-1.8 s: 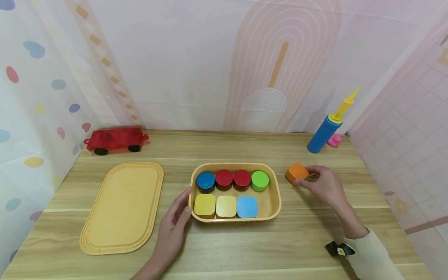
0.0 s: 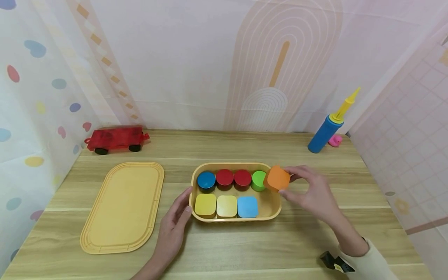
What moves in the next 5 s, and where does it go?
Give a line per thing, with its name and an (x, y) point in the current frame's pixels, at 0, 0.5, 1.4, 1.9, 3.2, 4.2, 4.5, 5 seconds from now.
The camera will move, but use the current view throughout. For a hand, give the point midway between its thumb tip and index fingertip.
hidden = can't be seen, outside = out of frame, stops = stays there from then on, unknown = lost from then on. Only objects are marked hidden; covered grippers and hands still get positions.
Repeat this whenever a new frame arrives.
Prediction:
orange square block: (277, 179) (267, 184) (267, 191) (267, 195) (265, 201) stops
left hand: (182, 195) (183, 195) (183, 195) (182, 195) (182, 194) (182, 195) (180, 194) (173, 193)
right hand: (269, 180) (260, 186) (260, 191) (260, 195) (255, 197) (260, 190) (268, 186) (278, 182)

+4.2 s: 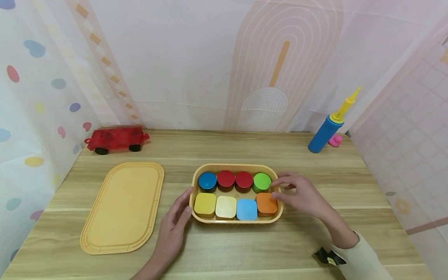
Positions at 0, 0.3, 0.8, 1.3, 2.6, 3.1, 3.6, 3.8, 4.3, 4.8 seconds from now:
yellow plastic lid: (125, 207) (125, 207) (125, 207) (125, 207) (125, 207) (122, 206) (120, 206) (122, 201) (119, 197) (119, 186)
left hand: (182, 195) (180, 194) (173, 193) (147, 202) unknown
right hand: (260, 190) (268, 186) (278, 182) (270, 180) (268, 182) stops

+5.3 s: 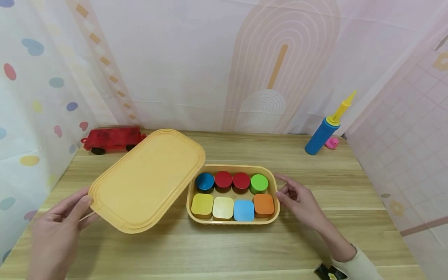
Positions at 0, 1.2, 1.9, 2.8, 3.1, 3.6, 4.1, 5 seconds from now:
yellow plastic lid: (148, 180) (225, 194) (238, 184) (240, 178) (242, 180) (245, 170) (240, 172) (232, 190)
left hand: (86, 191) (163, 174) (173, 173) (172, 176) (174, 179) (178, 185) (178, 185) (184, 196)
right hand: (264, 183) (264, 177) (279, 180) (286, 180) (289, 178) (286, 172) (282, 172) (264, 186)

